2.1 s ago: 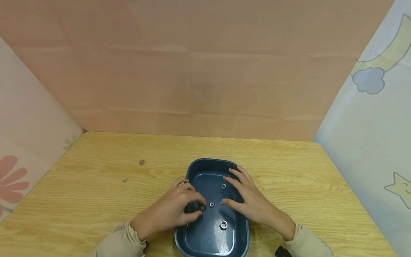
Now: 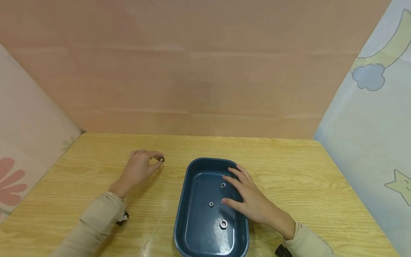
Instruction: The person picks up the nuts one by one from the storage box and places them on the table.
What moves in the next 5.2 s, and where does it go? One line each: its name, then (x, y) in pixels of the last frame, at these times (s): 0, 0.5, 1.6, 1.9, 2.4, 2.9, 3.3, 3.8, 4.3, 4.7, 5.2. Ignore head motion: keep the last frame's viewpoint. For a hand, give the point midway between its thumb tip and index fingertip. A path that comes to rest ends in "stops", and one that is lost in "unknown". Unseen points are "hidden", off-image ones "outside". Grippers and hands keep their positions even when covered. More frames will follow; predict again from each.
left hand: (164, 162) (160, 164) (160, 165) (161, 165) (167, 166) (176, 168) (184, 172) (194, 181) (202, 187) stops

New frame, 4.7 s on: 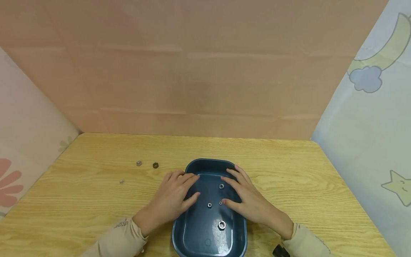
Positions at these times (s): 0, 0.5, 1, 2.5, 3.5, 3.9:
medium silver hex nut: (222, 186) (222, 186) (222, 186) (221, 188) (219, 181) (236, 174)
right hand: (224, 190) (223, 188) (220, 188) (223, 192) (222, 185) (238, 177)

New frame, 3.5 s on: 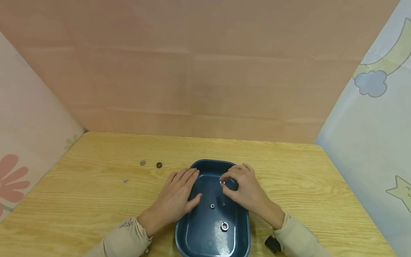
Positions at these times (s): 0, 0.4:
medium silver hex nut: (222, 182) (239, 175)
right hand: (225, 186) (241, 178)

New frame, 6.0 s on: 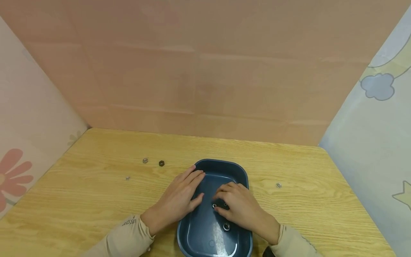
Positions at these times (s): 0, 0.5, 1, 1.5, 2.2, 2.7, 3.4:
small silver hex nut: (214, 206) (214, 206) (215, 208) (216, 205) (217, 204) (228, 195) (247, 191)
right hand: (217, 208) (217, 210) (218, 212) (219, 208) (220, 208) (230, 198) (251, 195)

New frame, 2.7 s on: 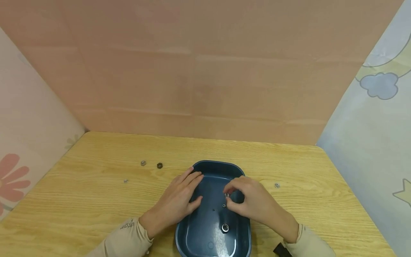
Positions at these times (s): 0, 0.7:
small silver hex nut: (227, 196) (246, 192)
right hand: (229, 199) (249, 195)

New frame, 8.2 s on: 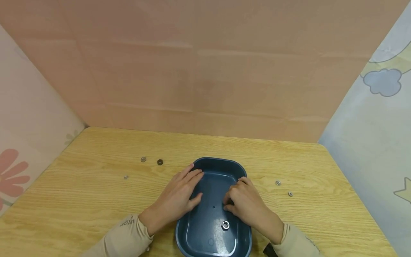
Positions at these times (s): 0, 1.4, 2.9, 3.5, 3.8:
tiny silver hex nut: (225, 204) (224, 203) (224, 196) (228, 191) (233, 188)
right hand: (228, 211) (229, 208) (225, 200) (231, 194) (236, 191)

